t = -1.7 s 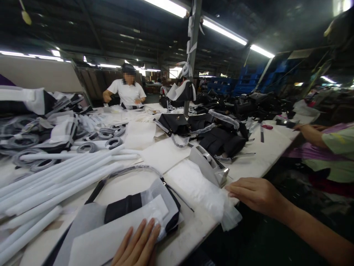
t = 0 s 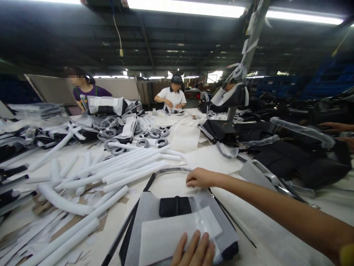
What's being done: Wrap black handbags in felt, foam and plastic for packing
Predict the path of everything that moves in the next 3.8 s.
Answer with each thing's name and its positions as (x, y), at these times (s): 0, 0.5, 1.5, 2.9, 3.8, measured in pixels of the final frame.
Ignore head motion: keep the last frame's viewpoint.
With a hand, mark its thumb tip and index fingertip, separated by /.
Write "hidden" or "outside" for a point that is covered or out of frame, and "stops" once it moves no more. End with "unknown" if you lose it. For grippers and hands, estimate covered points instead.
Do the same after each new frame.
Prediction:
black handbag wrapped in felt: (178, 222) (178, 227) (180, 223) (168, 202) (152, 191)
white rectangular foam pad: (180, 233) (177, 235) (183, 227) (170, 198) (153, 195)
clear plastic strip: (206, 225) (205, 227) (204, 228) (187, 193) (160, 171)
left hand: (208, 256)/(213, 245) (208, 262)/(216, 245) (145, 263)/(158, 241) (149, 245)/(150, 223) (136, 224)/(127, 204)
right hand: (188, 194)/(186, 191) (196, 209)/(185, 202) outside outside (222, 211)/(218, 211)

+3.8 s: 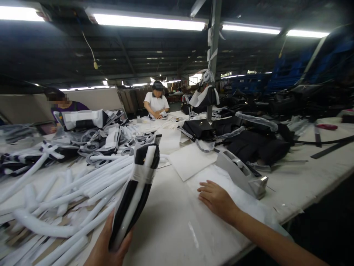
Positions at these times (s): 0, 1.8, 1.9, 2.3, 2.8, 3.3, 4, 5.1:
black handbag wrapped in felt: (136, 194) hidden hidden hidden hidden (178, 207) (180, 205) (182, 207)
white rectangular foam pad: (137, 197) hidden hidden hidden hidden (183, 209) (185, 204) (185, 205)
clear plastic strip: (142, 174) hidden hidden hidden hidden (201, 199) stops
clear plastic strip: hidden (161, 185) (161, 185) (158, 184) (147, 202) (147, 180) (169, 237) (171, 254)
right hand: (201, 198)/(197, 199) (160, 178)/(162, 174) (159, 178)/(161, 174) (150, 174)/(152, 174) (145, 196)/(148, 199) (145, 177)/(143, 179) (181, 248)/(165, 253) outside/(173, 260)

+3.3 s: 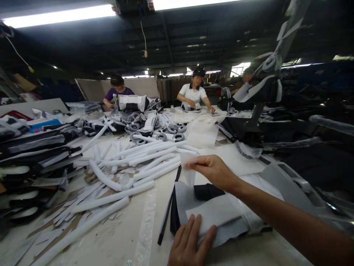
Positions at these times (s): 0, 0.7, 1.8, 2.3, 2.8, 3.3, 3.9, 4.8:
black handbag wrapped in felt: (213, 207) (216, 206) (217, 209) (217, 207) (218, 208) (220, 209) (219, 209) (214, 208)
clear plastic strip: (188, 170) (205, 234) (204, 251) (202, 247) (205, 256) (205, 263) (205, 264) (191, 205)
left hand: (204, 237)/(215, 227) (198, 240)/(201, 226) (191, 236)/(197, 224) (186, 247)/(199, 226) (195, 235)/(200, 224) (196, 242)/(206, 227) (195, 241)/(206, 226) (197, 238)/(200, 230)
right hand: (188, 166)/(184, 167) (217, 252)/(202, 249) outside/(209, 259) (206, 236)/(199, 229) (206, 234)/(200, 228) outside outside (204, 221)/(191, 219)

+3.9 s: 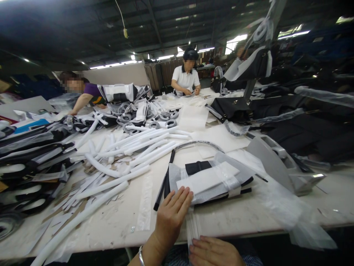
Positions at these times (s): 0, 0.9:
clear plastic strip: (230, 178) (222, 176)
clear plastic strip: (192, 220) (181, 179)
right hand: (198, 265)/(191, 259) (190, 189)/(180, 189)

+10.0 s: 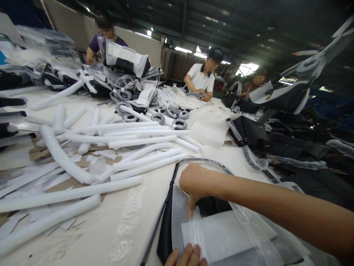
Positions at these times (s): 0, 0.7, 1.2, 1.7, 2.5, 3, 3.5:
black handbag wrapped in felt: hidden hidden (220, 234) (214, 235) (234, 246) (236, 249) (217, 226)
white rectangular foam pad: hidden hidden (226, 236) (234, 248) (240, 247) (239, 251) hidden
clear plastic strip: hidden hidden (267, 248) (271, 249) (278, 252) (276, 255) (248, 214)
clear plastic strip: (194, 235) (196, 226) (197, 231) (201, 244) (207, 258) (202, 256) (194, 244)
right hand: (189, 216)/(193, 196) (184, 193)/(185, 192) (185, 200)/(185, 199) (190, 210)/(185, 191) outside/(266, 234) (290, 245)/(279, 209) (266, 223)/(268, 192)

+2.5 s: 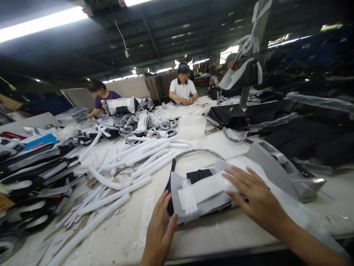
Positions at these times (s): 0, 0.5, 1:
clear plastic strip: (228, 183) (229, 186) (221, 173)
left hand: (174, 214)/(171, 195) (170, 198)/(156, 184) unknown
right hand: (228, 192)/(222, 177) (240, 179)/(240, 162) (228, 173)/(232, 154)

